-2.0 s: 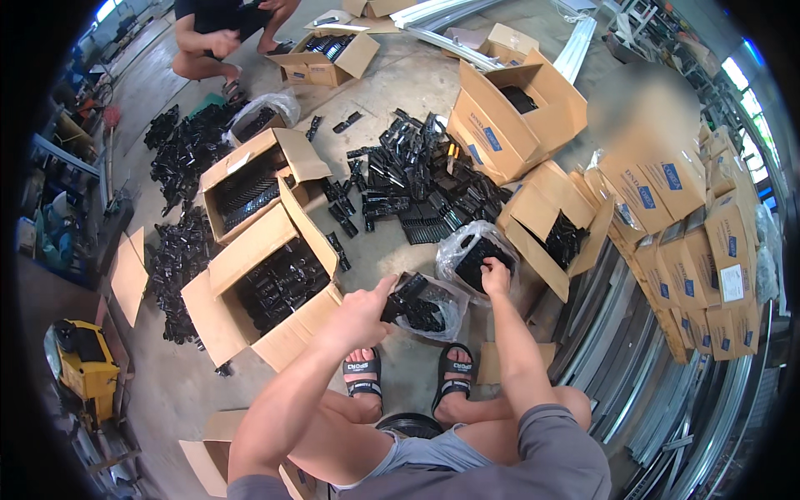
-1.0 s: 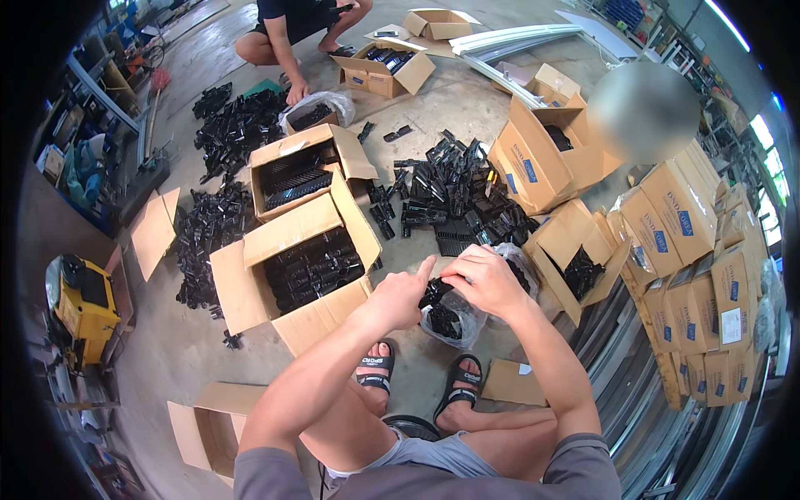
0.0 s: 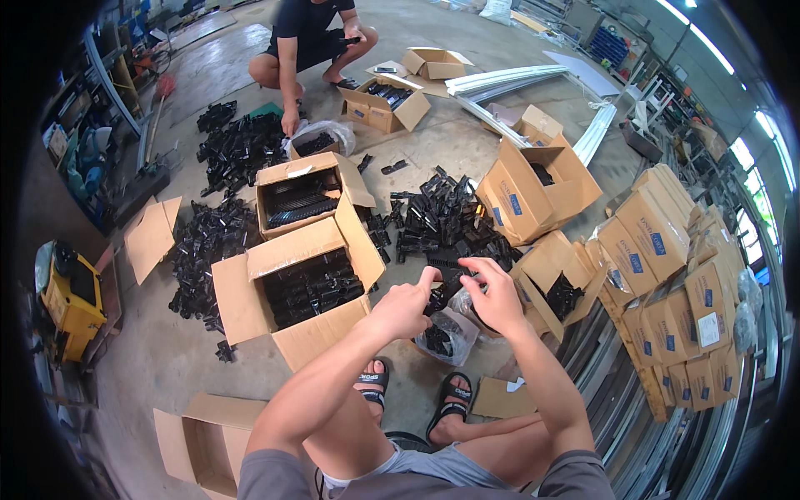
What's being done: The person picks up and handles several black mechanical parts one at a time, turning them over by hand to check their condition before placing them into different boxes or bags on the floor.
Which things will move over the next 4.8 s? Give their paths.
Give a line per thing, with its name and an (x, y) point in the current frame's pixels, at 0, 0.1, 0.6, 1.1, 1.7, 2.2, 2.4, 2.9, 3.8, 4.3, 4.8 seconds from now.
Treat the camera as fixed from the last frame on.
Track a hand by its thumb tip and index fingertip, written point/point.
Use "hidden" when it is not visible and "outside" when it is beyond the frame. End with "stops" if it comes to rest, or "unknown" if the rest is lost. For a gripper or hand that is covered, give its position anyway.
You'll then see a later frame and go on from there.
black metal pipe clamp joint: (442, 291) (444, 288) (433, 294) (447, 302) (447, 306) (456, 300) (453, 301) (450, 291) (439, 268) (453, 281) (462, 290)
left hand: (427, 321)/(435, 276) (432, 320)/(435, 275) (429, 325)/(426, 281) (432, 328)/(438, 280) (434, 334)/(442, 281) (447, 330)/(448, 279) (445, 333)/(445, 279) (443, 319)/(436, 271) (437, 293)/(424, 254) (451, 311)/(441, 261) (457, 322)/(451, 269)
right hand: (466, 278)/(463, 262) (472, 272)/(469, 259) (459, 271)/(457, 256) (478, 275)/(474, 274) (470, 268)/(466, 266) (485, 262)/(478, 260) (482, 264)/(474, 261) (485, 254)/(476, 252) (433, 338)/(432, 336) (481, 285)/(480, 276) (486, 285)/(488, 275)

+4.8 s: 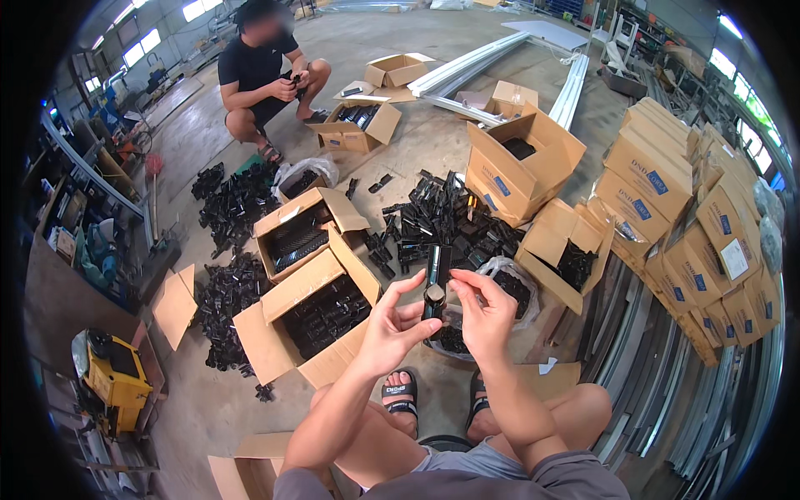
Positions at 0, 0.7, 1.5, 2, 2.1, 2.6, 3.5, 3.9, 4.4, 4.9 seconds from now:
black metal pipe clamp joint: (435, 292) (441, 296) (445, 299) (432, 303) (415, 311) (427, 310) (417, 317) (414, 320) (395, 304) (394, 278)
left hand: (437, 324)/(422, 275) (442, 331)/(427, 278) (445, 334)/(435, 282) (415, 335)/(415, 278) (407, 340)/(408, 282) (407, 339)/(412, 284) (414, 335)/(411, 272) (414, 336)/(407, 277) (403, 310)/(385, 302) (396, 302)/(383, 296)
right hand: (457, 282)/(458, 272) (459, 280)/(461, 277) (467, 283)/(466, 294) (524, 291)/(522, 296) (512, 298)/(513, 298) (495, 293)/(500, 291) (421, 314)/(420, 311) (423, 322)/(417, 317) (464, 324)/(463, 324) (451, 340)/(457, 337)

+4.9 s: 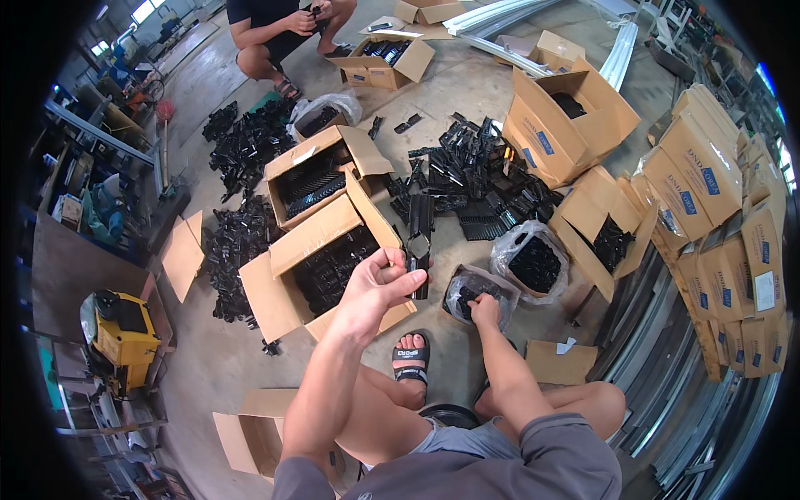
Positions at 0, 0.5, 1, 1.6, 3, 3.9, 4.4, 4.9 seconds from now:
black metal pipe clamp joint: (419, 246) (422, 243) (442, 253) (445, 256) (446, 256) (452, 263) (456, 265) (345, 221)
left hand: (419, 276)/(404, 267) (422, 273)/(409, 260) (439, 293)/(420, 275) (446, 298)/(425, 279) (449, 299)/(428, 279) (452, 306)/(432, 285) (458, 302)/(435, 284) (362, 260)/(334, 254)
right hand: (471, 302)/(477, 300) (475, 285)/(479, 281) (469, 279)/(470, 272) (462, 289)/(466, 279) (468, 286)/(469, 272) (474, 292)/(477, 283) (476, 289)/(477, 288) (545, 274)/(524, 288)

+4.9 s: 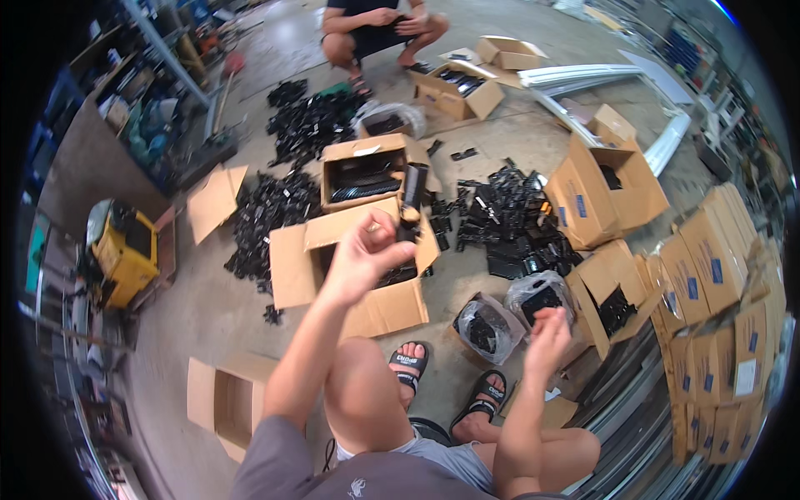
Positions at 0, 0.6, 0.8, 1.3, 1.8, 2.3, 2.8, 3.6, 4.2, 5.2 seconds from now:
black metal pipe clamp joint: (410, 212) (351, 286) (356, 291) (350, 295) hidden hidden hidden hidden hidden hidden
black metal pipe clamp joint: hidden hidden hidden hidden hidden (520, 249) (474, 265) (494, 280) (511, 285) (506, 283)
left hand: (413, 251)/(391, 238) (329, 289)/(334, 276) (335, 295)/(345, 286) (336, 303)/(339, 290) (376, 311)/(380, 298) (446, 348)/(461, 332) (440, 316)/(432, 282) (489, 333)/(479, 294) (509, 315)/(510, 275) (513, 318)/(515, 283)
right hand: (558, 309)/(536, 318) (532, 311)/(518, 322) (525, 314)/(514, 325) (530, 309)/(523, 318) (527, 269)/(529, 270) (517, 262)/(522, 259) (476, 265)/(478, 265) (495, 290)/(504, 266) (538, 280)/(536, 265) (546, 276)/(541, 267)

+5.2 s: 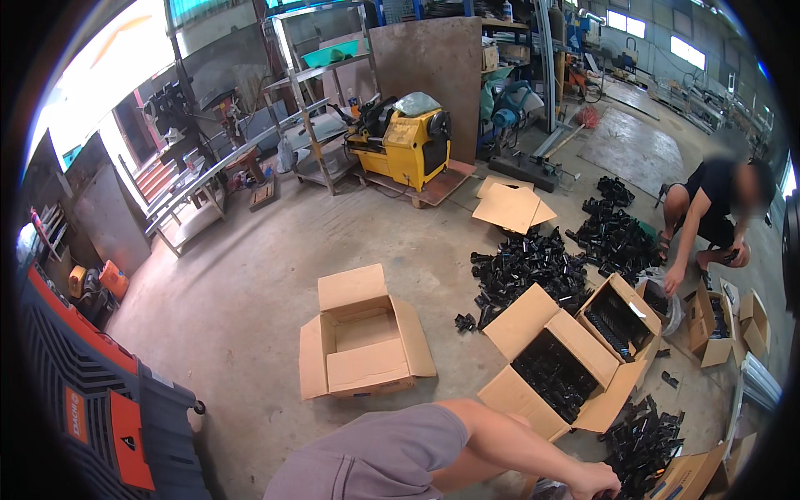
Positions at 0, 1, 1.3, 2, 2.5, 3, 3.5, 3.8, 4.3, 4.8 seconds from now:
black metal pipe clamp joint: (605, 494) outside outside (593, 497) outside outside outside outside (604, 470) (605, 475)
left hand: outside/(607, 499) outside outside outside/(594, 488) outside/(582, 497) outside/(582, 495) outside/(588, 497) (565, 491)/(596, 488) (579, 475)/(612, 463) (580, 476)/(611, 467)
right hand: outside outside outside outside outside outside outside outside (547, 487)/(548, 485) (545, 481)/(545, 483)

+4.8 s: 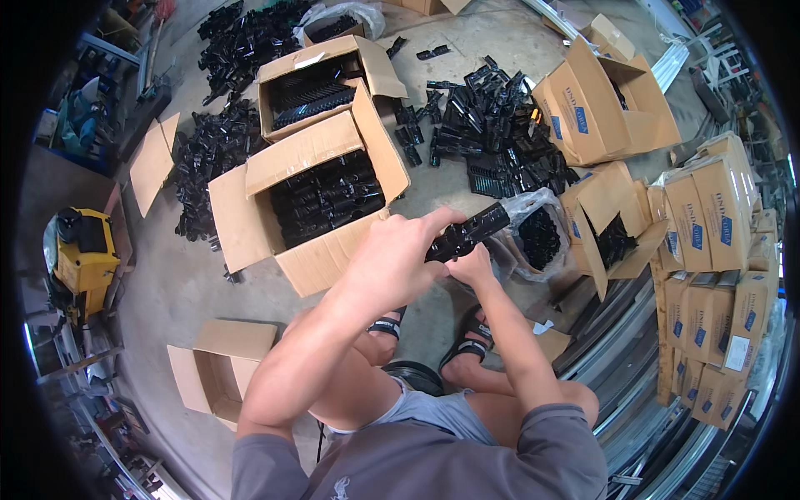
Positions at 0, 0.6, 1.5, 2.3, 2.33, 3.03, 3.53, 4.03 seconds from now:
right hand: (450, 252)/(452, 250) (462, 261)/(464, 249) (467, 244)/(460, 238) (446, 272)/(436, 266) (447, 272)/(437, 265) (464, 255)/(468, 254) (440, 257)/(446, 253) (444, 256)/(451, 251)

